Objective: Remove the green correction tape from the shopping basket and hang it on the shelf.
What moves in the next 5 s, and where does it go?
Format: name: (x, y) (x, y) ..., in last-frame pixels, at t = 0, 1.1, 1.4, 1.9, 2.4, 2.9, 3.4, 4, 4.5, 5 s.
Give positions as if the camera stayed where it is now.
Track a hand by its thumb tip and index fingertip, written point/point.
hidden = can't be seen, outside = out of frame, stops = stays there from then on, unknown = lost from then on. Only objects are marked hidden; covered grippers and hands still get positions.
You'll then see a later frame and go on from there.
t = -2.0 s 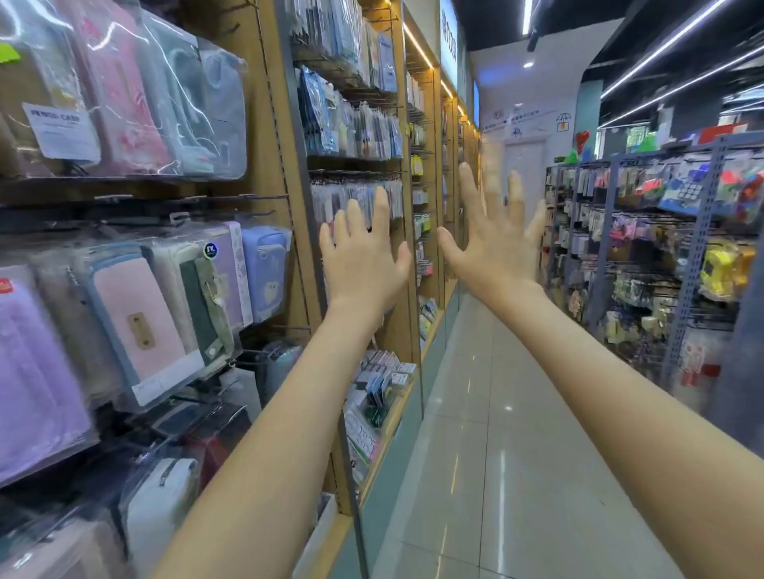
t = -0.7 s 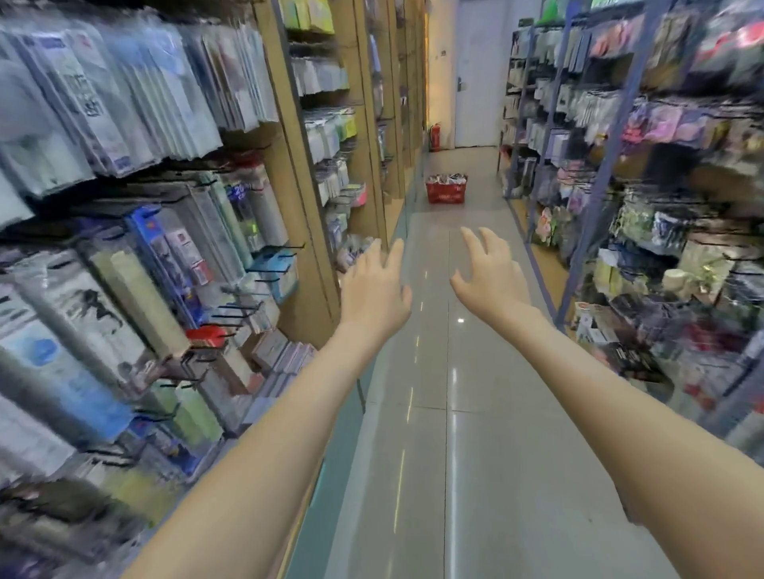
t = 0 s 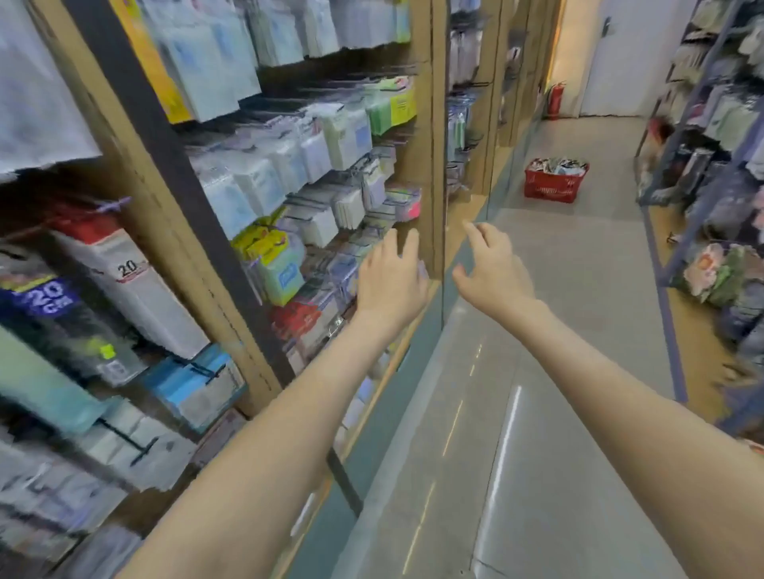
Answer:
left hand: (416, 270)/(407, 231) (516, 99)/(505, 85) (533, 80)/(523, 71) (541, 75)/(531, 70) (544, 73)/(537, 70) (556, 74)/(548, 72) (554, 85)/(546, 85) (554, 148)/(547, 150) (555, 165)/(545, 168) (550, 161)/(545, 162)
right hand: (458, 263)/(468, 220) (520, 99)/(517, 81) (536, 82)/(534, 68) (542, 76)/(540, 67) (549, 73)/(545, 65) (560, 73)/(556, 67) (558, 83)/(552, 80) (558, 144)/(549, 146) (550, 159)/(546, 162) (549, 158)/(544, 159)

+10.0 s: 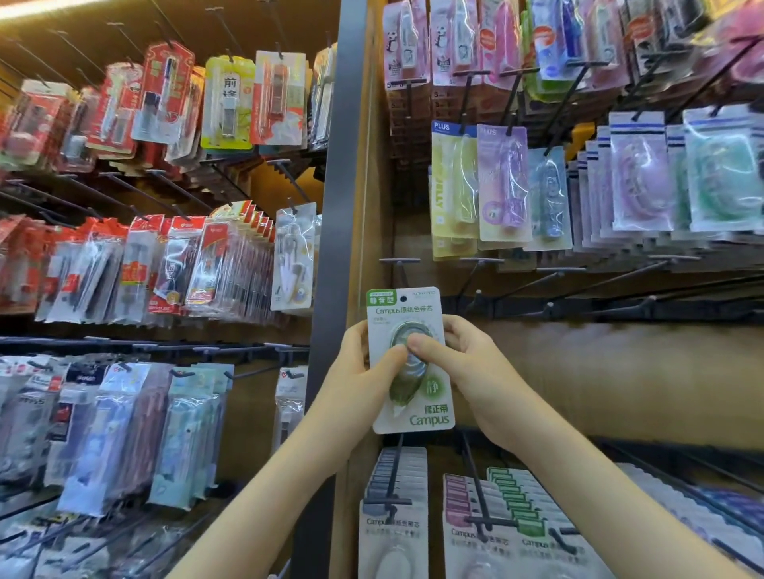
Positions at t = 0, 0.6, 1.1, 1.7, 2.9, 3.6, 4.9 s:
stack of green correction tape packs: (409, 361) (407, 353) (409, 354) (407, 354) (399, 357) (397, 346) (396, 353)
left hand: (402, 342)/(390, 316) (412, 341)/(390, 309) (391, 376)/(390, 318) (398, 373)/(389, 317) (391, 362)/(384, 318) (391, 357)/(380, 311) (388, 364)/(380, 328)
right hand: (408, 335)/(412, 319) (405, 333)/(413, 307) (408, 335)/(412, 310) (406, 328)/(406, 307) (399, 334)/(405, 307) (401, 319)/(400, 308) (404, 329)/(404, 319)

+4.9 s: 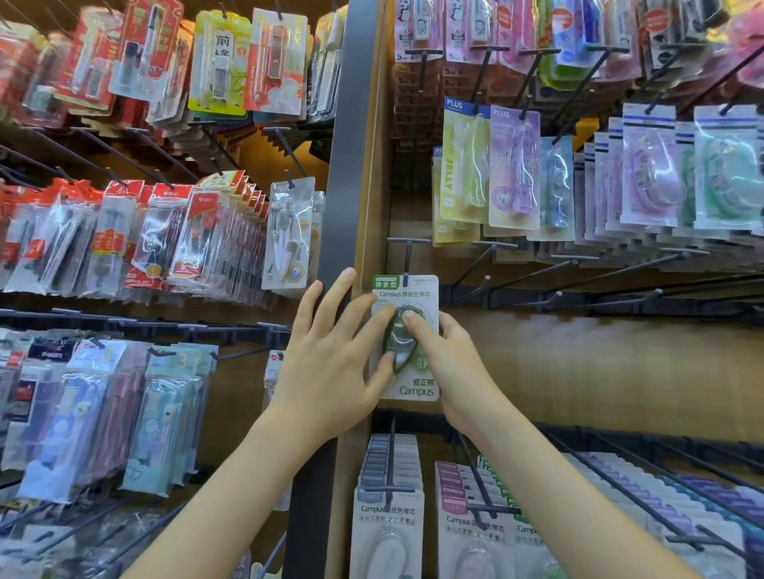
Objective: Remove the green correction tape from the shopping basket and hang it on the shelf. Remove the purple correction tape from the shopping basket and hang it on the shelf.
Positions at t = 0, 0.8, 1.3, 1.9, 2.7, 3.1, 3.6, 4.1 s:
left hand: (392, 349)/(383, 311) (385, 349)/(381, 315) outside unknown
right hand: (407, 313)/(407, 304) (407, 331)/(441, 325) outside unknown

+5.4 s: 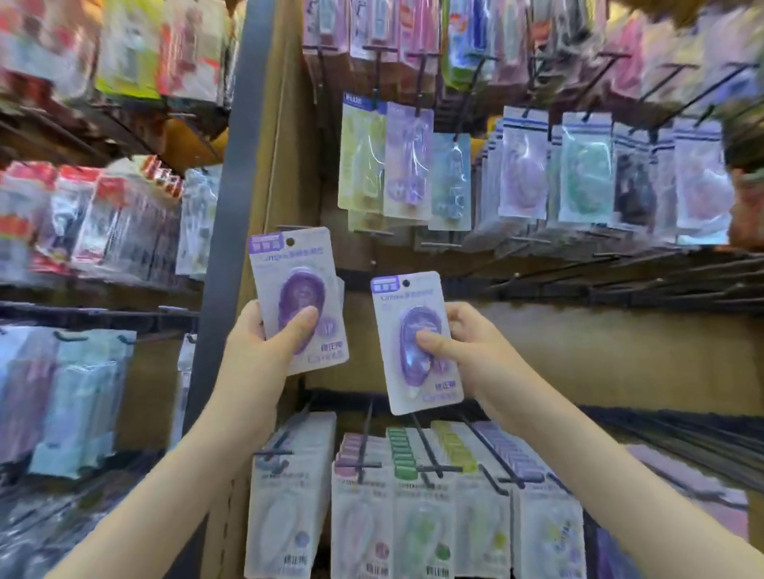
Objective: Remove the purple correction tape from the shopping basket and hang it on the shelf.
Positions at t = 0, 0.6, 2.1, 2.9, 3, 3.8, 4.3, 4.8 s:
purple correction tape pack: (417, 343) (376, 313) hidden hidden hidden hidden hidden hidden
purple correction tape pack: (300, 301) (294, 302) (384, 313) (367, 321) stops
left hand: (314, 308)/(308, 296) (304, 313)/(300, 294) (390, 312)/(380, 289) (367, 350)/(346, 306) (395, 373)/(380, 328) unknown
right hand: (412, 331)/(421, 316) (373, 302)/(381, 290) (388, 287)/(397, 276) (395, 315)/(414, 291) (415, 339)/(420, 301) unknown

